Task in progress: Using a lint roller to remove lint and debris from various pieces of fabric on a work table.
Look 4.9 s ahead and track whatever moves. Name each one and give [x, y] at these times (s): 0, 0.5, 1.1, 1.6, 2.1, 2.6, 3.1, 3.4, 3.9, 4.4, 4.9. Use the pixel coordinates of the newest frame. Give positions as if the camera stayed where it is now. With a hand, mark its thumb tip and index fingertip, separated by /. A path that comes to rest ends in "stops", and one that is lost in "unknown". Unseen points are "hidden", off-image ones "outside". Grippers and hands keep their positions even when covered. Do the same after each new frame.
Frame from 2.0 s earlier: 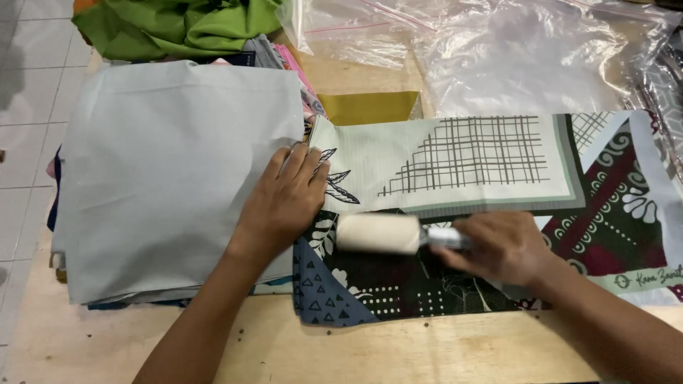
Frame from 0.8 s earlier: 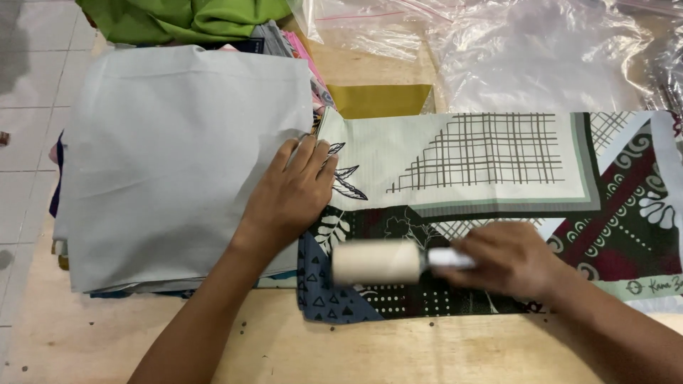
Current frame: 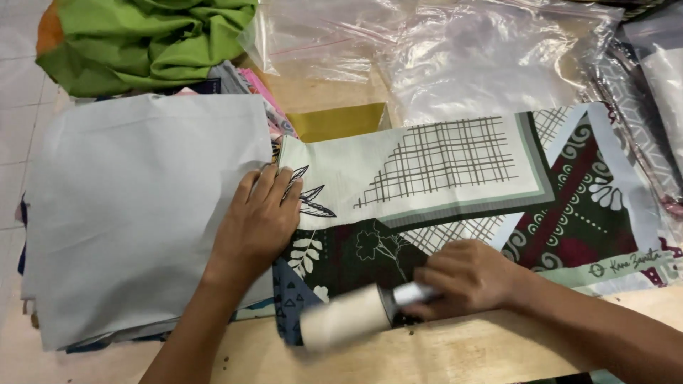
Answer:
lint roller with cream roll and pale handle: [359, 313] [364, 303] [363, 316] [366, 299] [367, 303] [370, 312] [367, 290] [373, 245] [373, 274] [377, 303] [373, 312]
left hand: [299, 202]/[300, 183] [300, 201]/[300, 182] [299, 199]/[300, 182] [298, 199]/[299, 182] [298, 200]/[298, 182] [298, 198]/[298, 181] [285, 194]/[294, 179] [293, 196]/[297, 180] [294, 198]/[296, 178] [301, 196]/[297, 183] [302, 201]/[299, 185]
right hand: [407, 309]/[419, 285] [413, 298]/[425, 277] [414, 309]/[425, 284] [414, 292]/[427, 274] [413, 298]/[426, 278] [417, 303]/[430, 279] [413, 282]/[421, 268] [418, 258]/[434, 239] [415, 270]/[426, 249] [425, 289]/[427, 263] [419, 295]/[423, 268]

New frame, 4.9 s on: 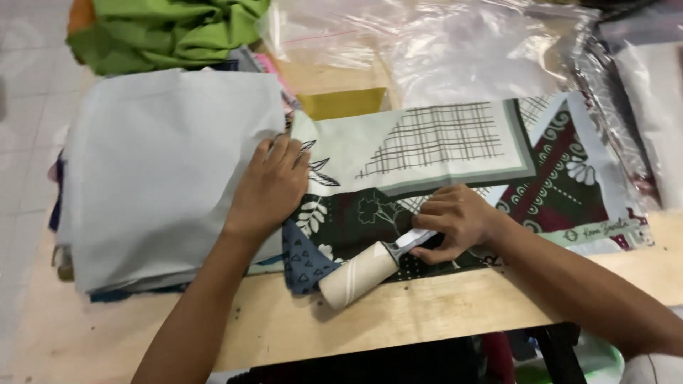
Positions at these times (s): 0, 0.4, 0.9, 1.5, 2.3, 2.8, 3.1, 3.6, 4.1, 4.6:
lint roller with cream roll and pale handle: [370, 269] [368, 269] [392, 223] [373, 242] [378, 271] [373, 277] [378, 225] [379, 213] [376, 250] [379, 285]
left hand: [308, 169]/[306, 155] [306, 169]/[307, 154] [308, 170]/[307, 153] [301, 163]/[304, 149] [298, 162]/[303, 145] [299, 164]/[302, 149] [296, 158]/[303, 146] [305, 165]/[305, 151] stops
right hand: [412, 252]/[416, 231] [412, 253]/[412, 232] [435, 225]/[441, 209] [415, 237]/[424, 220] [426, 242]/[430, 236] [412, 244]/[425, 241] [421, 205]/[427, 205] [427, 205]/[428, 202] [426, 217]/[427, 219] [424, 234]/[427, 238]

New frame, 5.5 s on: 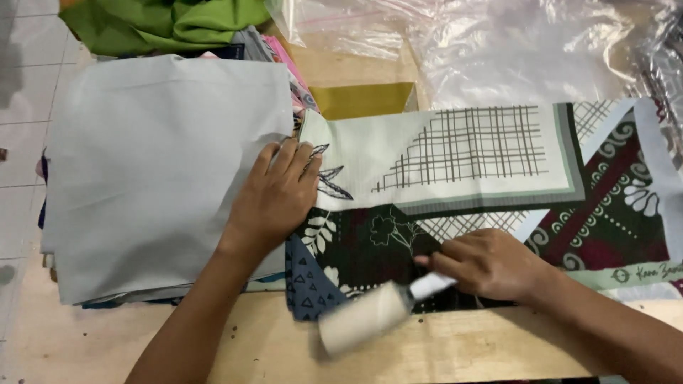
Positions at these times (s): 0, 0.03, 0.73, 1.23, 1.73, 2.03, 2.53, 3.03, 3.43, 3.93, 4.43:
lint roller with cream roll and pale handle: [377, 311] [379, 323] [390, 302] [388, 330] [384, 327] [389, 245] [398, 272] [403, 346] [387, 302] [385, 286] [388, 256]
right hand: [437, 264]/[437, 268] [434, 270]/[436, 274] [445, 256]/[448, 258] [433, 264]/[443, 267] [423, 271]/[449, 274] [438, 230]/[451, 233] [455, 237]/[454, 238] [444, 267]/[452, 266] [434, 257]/[446, 256] [441, 250]/[450, 251] [451, 232]/[453, 233]

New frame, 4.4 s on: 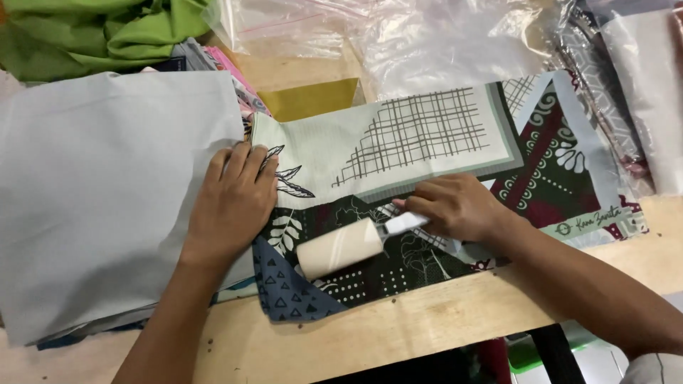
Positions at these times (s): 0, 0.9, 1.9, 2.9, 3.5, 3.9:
lint roller with cream roll and pale handle: [353, 243] [362, 235] [545, 93] [505, 120] [578, 87] [584, 95]
left hand: [276, 179]/[275, 159] [277, 174]/[277, 156] [335, 170]/[311, 124] stops
right hand: [407, 211]/[410, 212] [412, 194]/[419, 197] [569, 140]/[577, 112] [556, 136]/[562, 189] [588, 131]/[606, 110] [597, 140]/[616, 119]

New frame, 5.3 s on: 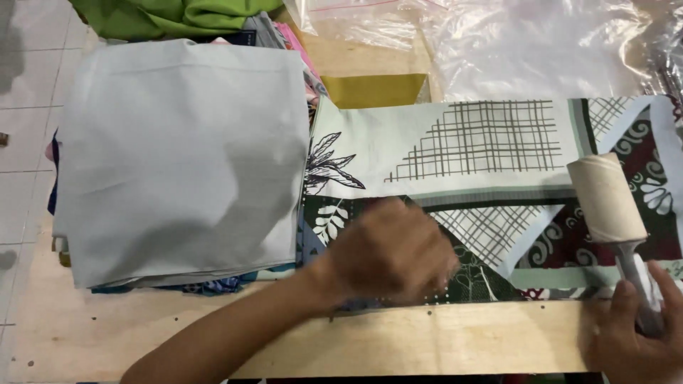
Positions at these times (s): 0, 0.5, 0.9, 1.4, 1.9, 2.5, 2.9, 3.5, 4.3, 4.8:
lint roller with cream roll and pale handle: [613, 215] [582, 236] [590, 228] [606, 215] [523, 292] outside outside [654, 273] outside outside
left hand: [448, 249]/[425, 252] [428, 277]/[408, 283] [425, 271]/[405, 277] [428, 274]/[408, 280] [432, 271]/[411, 277] stops
right hand: [629, 278]/[652, 267] [598, 292]/[598, 294] unknown

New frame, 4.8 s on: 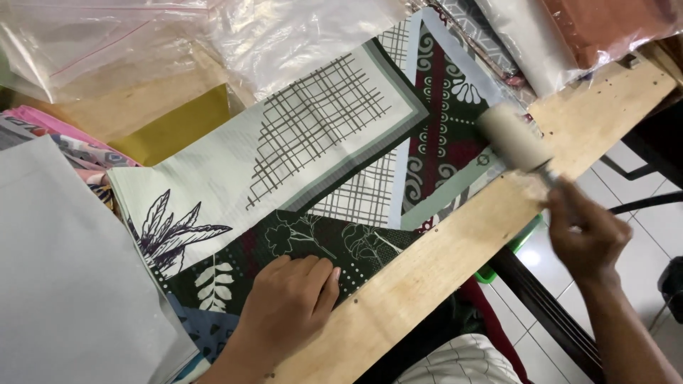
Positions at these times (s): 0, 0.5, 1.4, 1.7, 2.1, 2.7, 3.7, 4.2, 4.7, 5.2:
lint roller with cream roll and pale handle: [522, 147] [478, 189] [532, 131] [468, 210] [556, 125] [353, 179] [313, 294] [196, 376] [204, 375] [194, 293]
left hand: [334, 271]/[322, 291] [334, 271]/[320, 292] [334, 271]/[320, 291] [333, 271]/[320, 292] [333, 272]/[320, 291] [340, 272]/[328, 287] [322, 351]/[300, 341] outside outside [236, 352]/[216, 367]
right hand: [555, 196]/[564, 182] [525, 227]/[528, 219] [568, 178]/[576, 166] [526, 230]/[528, 232] [585, 173]/[602, 159] [431, 203]/[415, 200] [419, 111]/[436, 120] [419, 102]/[436, 117] [421, 95]/[433, 111] [423, 96]/[438, 112]

